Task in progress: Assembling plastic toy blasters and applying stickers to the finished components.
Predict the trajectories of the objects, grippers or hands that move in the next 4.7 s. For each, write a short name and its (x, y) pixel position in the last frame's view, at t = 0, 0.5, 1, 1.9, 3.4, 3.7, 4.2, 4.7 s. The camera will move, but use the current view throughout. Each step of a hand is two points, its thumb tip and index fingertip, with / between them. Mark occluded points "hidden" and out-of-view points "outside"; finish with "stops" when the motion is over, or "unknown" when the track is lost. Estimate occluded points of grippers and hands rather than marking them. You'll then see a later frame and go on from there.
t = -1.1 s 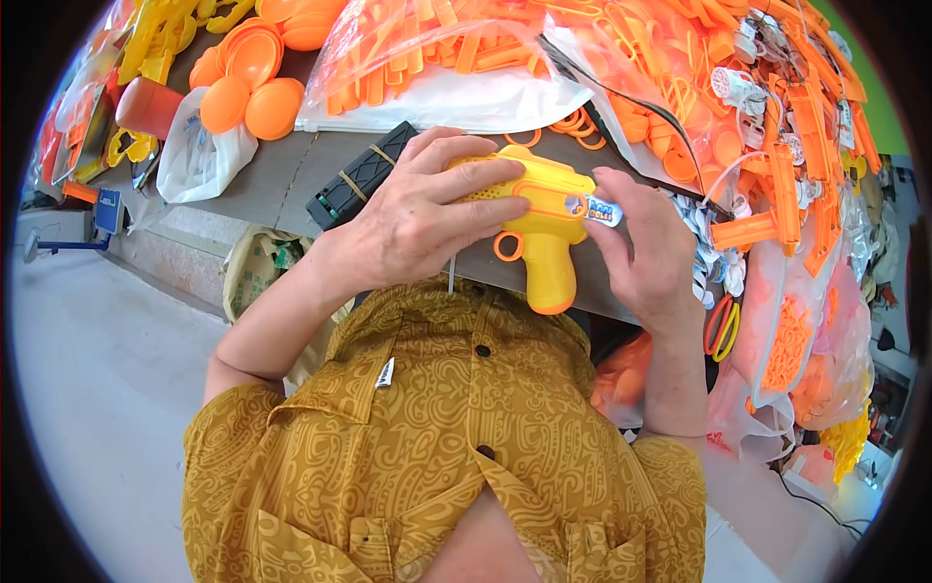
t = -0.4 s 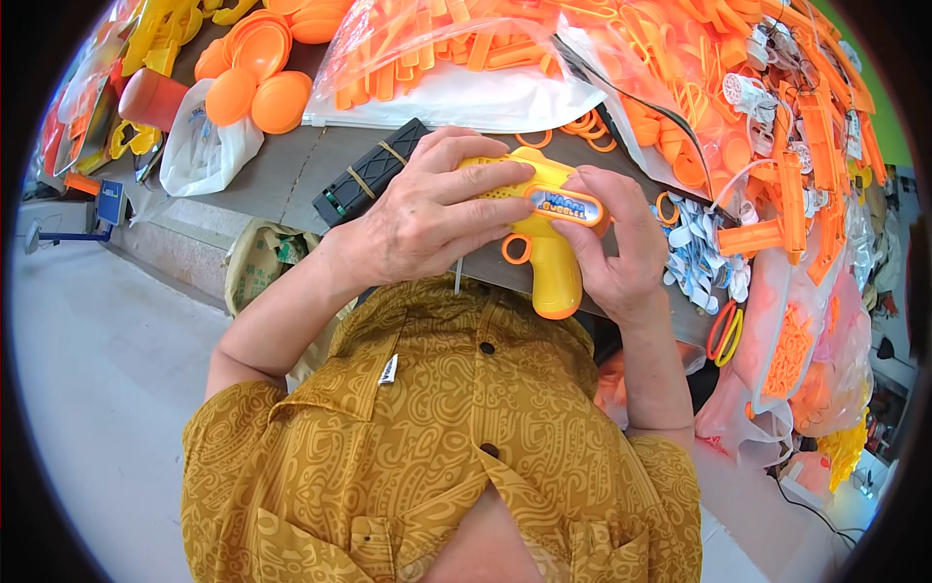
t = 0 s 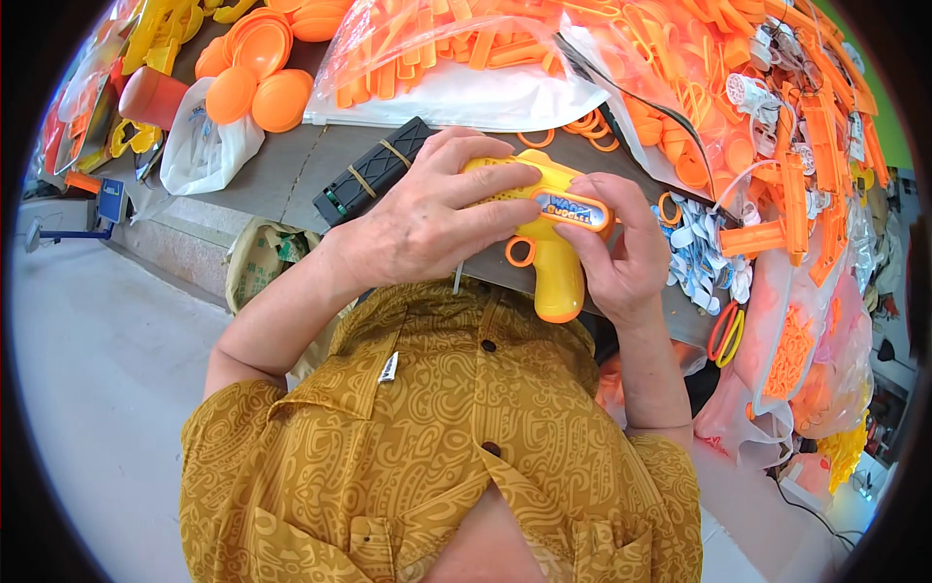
yellow toy blaster with orange trim: (543, 216) (546, 217) (546, 218) (545, 219) (546, 224) (545, 217) (521, 306) (376, 317)
left hand: (506, 233)/(533, 206) (503, 230)/(546, 201) (500, 231)/(548, 206) (497, 231)/(544, 208) (491, 243)/(542, 217) (495, 235)/(526, 151) (502, 363)/(534, 248) (387, 370)/(376, 303)
right hand: (562, 220)/(591, 176) (556, 220)/(585, 179) (554, 218)/(585, 171) (595, 208)/(593, 188) (589, 217)/(590, 193) (609, 217)/(605, 170) (520, 350)/(553, 249) (393, 348)/(364, 264)

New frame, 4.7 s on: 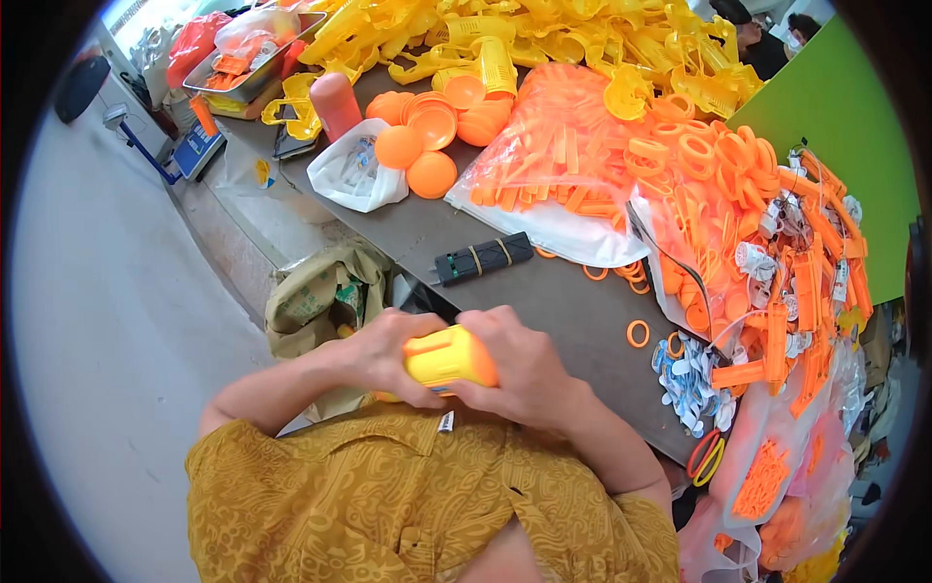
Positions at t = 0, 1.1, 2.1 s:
yellow toy blaster with orange trim: (446, 360) (348, 329) (348, 329)
left hand: (437, 404)/(443, 353) (414, 181)/(418, 162) (485, 50)/(479, 46)
right hand: (453, 386)/(463, 315) (547, 352)/(553, 335) (553, 352)/(554, 339)

